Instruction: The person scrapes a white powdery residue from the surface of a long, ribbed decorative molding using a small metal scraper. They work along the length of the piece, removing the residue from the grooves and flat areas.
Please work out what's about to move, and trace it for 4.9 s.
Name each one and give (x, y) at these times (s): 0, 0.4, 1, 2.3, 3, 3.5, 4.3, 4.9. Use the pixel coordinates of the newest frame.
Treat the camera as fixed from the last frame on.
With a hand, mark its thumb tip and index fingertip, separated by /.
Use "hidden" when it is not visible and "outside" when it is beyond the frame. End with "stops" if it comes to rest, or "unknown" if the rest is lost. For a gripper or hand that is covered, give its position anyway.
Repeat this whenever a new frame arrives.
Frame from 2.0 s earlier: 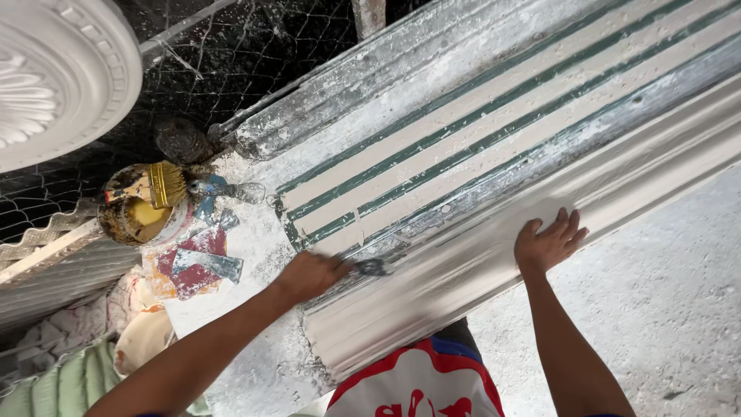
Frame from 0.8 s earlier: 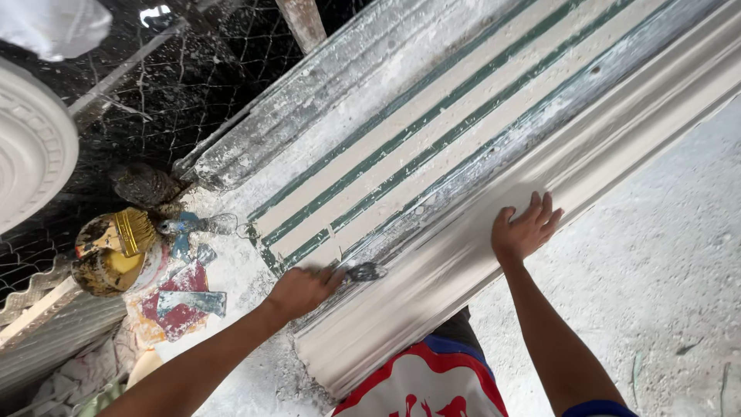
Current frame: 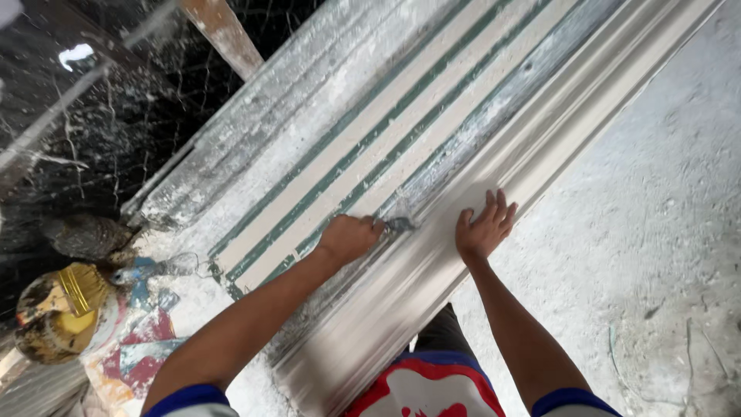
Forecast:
small metal scraper: (390, 226) (387, 231) (417, 196) (465, 151) (467, 142) (501, 110) (559, 54) (586, 29)
left hand: (369, 233)/(373, 225) (362, 242)/(370, 233) (394, 205)/(397, 196) (439, 161)/(446, 146) (441, 153)/(454, 138) (474, 117)/(480, 109) (536, 61)/(545, 48) (569, 39)/(577, 27)
right hand: (474, 208)/(493, 189) (469, 211)/(489, 191) (472, 208)/(493, 187) (588, 85)/(610, 66) (592, 94)/(611, 72) (591, 94)/(612, 73) (570, 105)/(594, 77) (627, 51)/(657, 24)

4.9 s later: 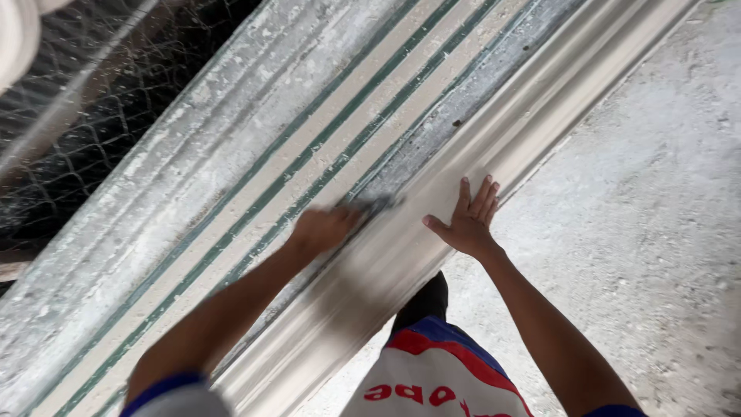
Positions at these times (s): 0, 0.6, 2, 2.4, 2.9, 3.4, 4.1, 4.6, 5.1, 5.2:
small metal scraper: (370, 207) (419, 155) (459, 126) (452, 132) (488, 93) (491, 86) outside outside outside outside
left hand: (349, 223)/(363, 204) (390, 170)/(403, 155) (433, 149)/(443, 128) (431, 152)/(437, 131) (477, 106)/(480, 93) (471, 99)/(479, 86) (543, 5)/outside outside outside outside
right hand: (424, 224)/(467, 182) (413, 232)/(454, 191) (590, 50)/(607, 18) (587, 52)/(601, 19) (585, 51)/(603, 17) (591, 40)/(606, 7) outside outside outside outside

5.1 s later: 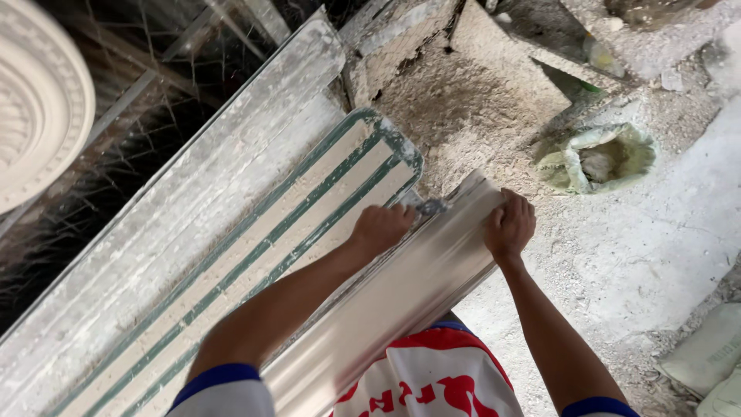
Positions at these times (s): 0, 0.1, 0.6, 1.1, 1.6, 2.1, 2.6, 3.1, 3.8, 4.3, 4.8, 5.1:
small metal scraper: (424, 210) (428, 211) (445, 196) (442, 187) (425, 209) (434, 214) (409, 249) (338, 342) (438, 314) (534, 180) (530, 170) (514, 175)
left hand: (409, 211)/(413, 201) (410, 212)/(416, 200) (409, 214)/(414, 205) (409, 207)/(410, 202) (408, 213)/(409, 211) (422, 217)/(420, 215) (411, 253)/(405, 244) (344, 370)/(342, 350) (422, 372)/(426, 356) (393, 185)/(375, 177) (400, 188)/(385, 182) (401, 190)/(386, 183)
right hand: (504, 209)/(504, 191) (505, 211)/(505, 193) (502, 214)/(504, 196) (503, 215)/(504, 196) (501, 216)/(503, 199) (501, 216)/(503, 198) (485, 211)/(486, 193) (439, 255)/(444, 231) (457, 328)/(444, 319) (555, 190)/(542, 189) (538, 169)/(528, 174) (529, 172)/(519, 177)

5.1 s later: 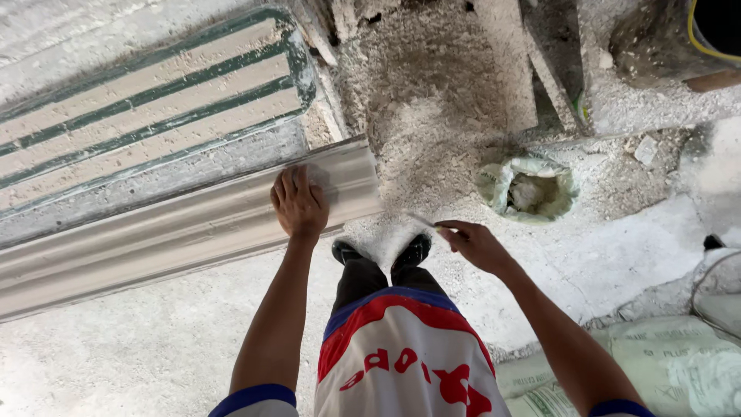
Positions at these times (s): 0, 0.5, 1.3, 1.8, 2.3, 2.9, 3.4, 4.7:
small metal scraper: (431, 226) (422, 232) (425, 230) (419, 233) (408, 227) (415, 241) (397, 217) (430, 217)
right hand: (441, 234)/(437, 228) (433, 240)/(430, 234) (436, 236)/(432, 229) (428, 240)/(426, 232) (419, 234)/(418, 224) (414, 249)/(414, 238) (416, 233)/(415, 224) (425, 223)/(426, 217)

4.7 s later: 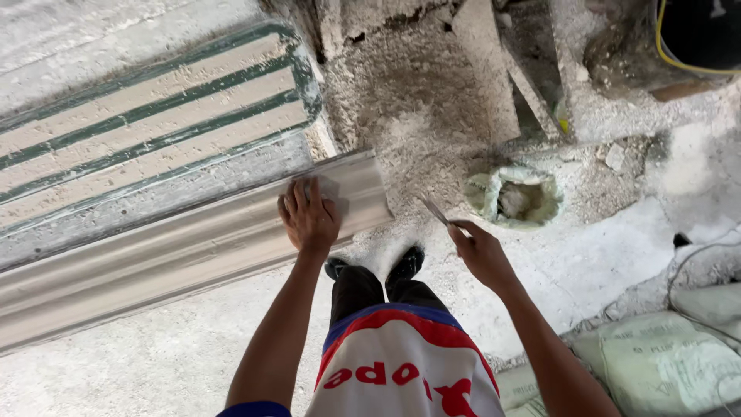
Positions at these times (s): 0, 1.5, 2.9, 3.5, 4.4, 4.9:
small metal scraper: (440, 217) (420, 209) (412, 195) (386, 179) (362, 183) (360, 177)
right hand: (437, 223)/(435, 218) (425, 208)/(426, 203) (415, 200)/(415, 197) (395, 195)/(403, 184) (378, 202)/(378, 187) (373, 192)/(373, 173)

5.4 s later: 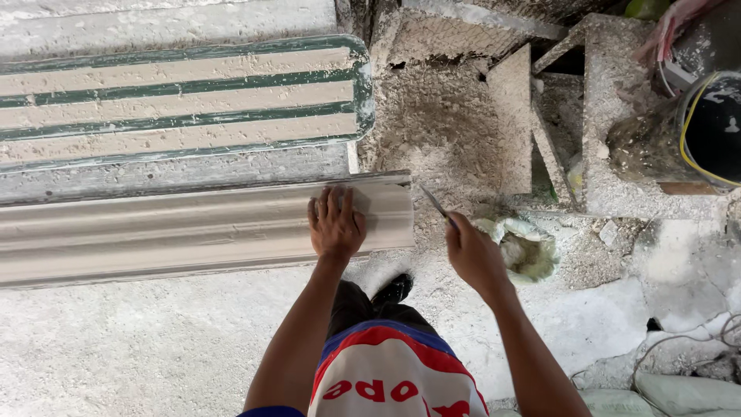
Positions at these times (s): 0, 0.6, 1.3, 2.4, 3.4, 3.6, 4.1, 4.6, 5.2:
small metal scraper: (440, 208) (473, 214) (442, 223) (465, 220) (435, 241) (447, 223) (462, 202) (443, 223) (129, 390)
left hand: (353, 210)/(347, 188) (355, 210)/(349, 186) (358, 212)/(352, 189) (356, 212)/(351, 189) (363, 210)/(359, 189) (365, 213)/(361, 192) (362, 212)/(356, 191) (356, 226)/(344, 208) (148, 389)/(171, 372)
right hand: (450, 230)/(450, 218) (466, 238)/(453, 233) (445, 242)/(436, 243) (453, 248)/(446, 257) (444, 257)/(444, 244) (455, 244)/(453, 232) (459, 229)/(458, 218) (446, 249)/(446, 251) (166, 411)/(156, 389)

